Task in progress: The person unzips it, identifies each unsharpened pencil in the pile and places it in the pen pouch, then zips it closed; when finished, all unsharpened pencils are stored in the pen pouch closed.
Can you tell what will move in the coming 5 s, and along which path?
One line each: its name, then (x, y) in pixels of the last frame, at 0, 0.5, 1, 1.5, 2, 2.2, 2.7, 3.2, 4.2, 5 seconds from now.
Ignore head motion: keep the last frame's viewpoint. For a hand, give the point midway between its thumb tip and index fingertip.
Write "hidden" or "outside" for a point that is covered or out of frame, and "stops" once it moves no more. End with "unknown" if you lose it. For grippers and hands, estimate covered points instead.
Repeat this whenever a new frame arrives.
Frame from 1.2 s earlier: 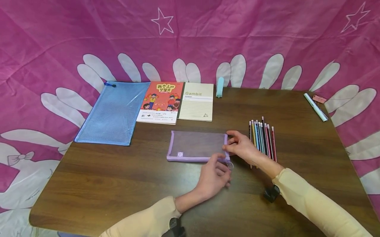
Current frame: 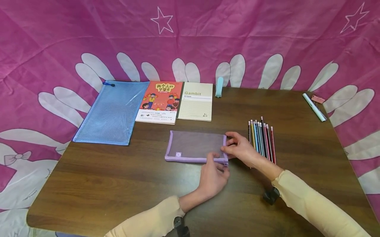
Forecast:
purple mesh pen pouch: (197, 147) (197, 149) (197, 149) (196, 149) (196, 149) (198, 150) (205, 146) (203, 147) (202, 147) (201, 155)
left hand: (223, 163) (227, 164) (224, 167) (221, 166) (219, 164) (216, 163) (178, 164) (168, 168) (200, 157) (203, 161)
right hand: (222, 142) (222, 142) (222, 142) (222, 145) (222, 146) (223, 145) (229, 142) (228, 141) (225, 141) (235, 137)

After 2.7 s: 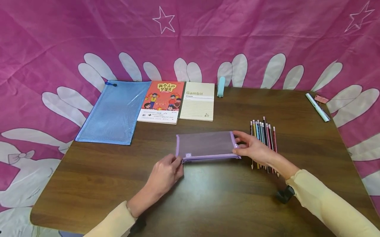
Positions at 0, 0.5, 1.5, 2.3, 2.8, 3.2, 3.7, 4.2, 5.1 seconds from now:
purple mesh pen pouch: (207, 146) (204, 147) (204, 147) (202, 155) (195, 157) stops
yellow unsharpened pencil: (256, 134) (256, 134) (256, 134) (256, 134) (256, 134) (256, 134) (256, 134) (257, 149) (242, 149)
left hand: (180, 163) (170, 168) (202, 157) (204, 161) (200, 159) (197, 155) stops
right hand: (231, 142) (230, 142) (226, 141) (237, 137) (255, 132) (255, 133) (253, 134) (252, 137) (243, 132)

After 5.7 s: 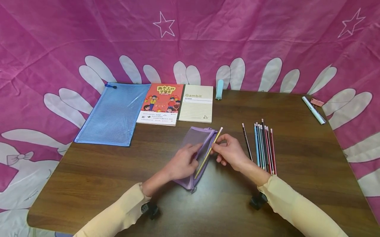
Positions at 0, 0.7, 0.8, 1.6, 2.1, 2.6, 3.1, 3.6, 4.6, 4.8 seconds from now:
yellow unsharpened pencil: (209, 153) (201, 151) (201, 150) hidden hidden hidden hidden hidden hidden hidden
black and silver unsharpened pencil: (260, 146) (260, 146) (260, 146) (260, 146) (260, 146) (260, 146) (260, 146) (257, 147) (253, 138) (248, 138)
left hand: (198, 152) (196, 149) (195, 149) (192, 146) (195, 148) stops
right hand: (213, 145) (205, 147) (207, 146) (233, 135) (257, 135) (257, 135) (257, 134) (254, 134) (253, 128) (249, 127)

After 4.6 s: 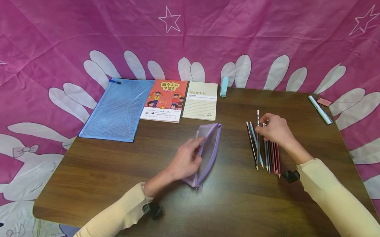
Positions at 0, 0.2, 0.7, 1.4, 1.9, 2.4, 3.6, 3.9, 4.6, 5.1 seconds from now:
black and silver unsharpened pencil: (258, 138) (253, 137) (230, 139) (209, 147) (206, 142) hidden hidden hidden hidden hidden
right hand: (257, 127) (254, 126) (234, 128) (212, 141) (209, 140) (226, 131) (265, 137) (265, 137) (261, 138) (261, 137)

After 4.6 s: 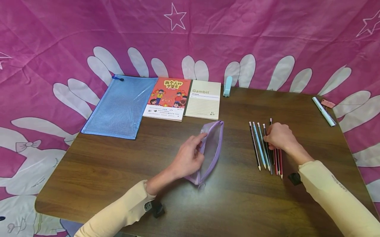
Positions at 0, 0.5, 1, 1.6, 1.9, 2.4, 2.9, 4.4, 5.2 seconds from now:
dark green unsharpened pencil: (268, 149) (268, 149) (264, 144) (251, 141) (241, 139) (224, 143) (216, 148) (204, 140) hidden
left hand: (201, 144) (202, 145) (202, 145) (202, 145) (203, 145) (203, 145) (204, 144) (198, 137) (202, 141)
right hand: (264, 138) (264, 137) (263, 131) (253, 128) (246, 126) (230, 131) (220, 137) (259, 129) (270, 133)

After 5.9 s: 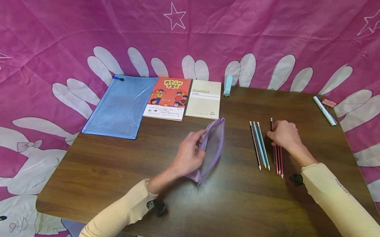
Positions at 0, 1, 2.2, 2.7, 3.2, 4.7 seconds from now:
dark navy unsharpened pencil: (273, 141) (270, 143) (253, 135) (230, 139) (216, 146) hidden
right hand: (269, 132) (267, 129) (256, 120) (233, 126) (218, 135) (271, 131)

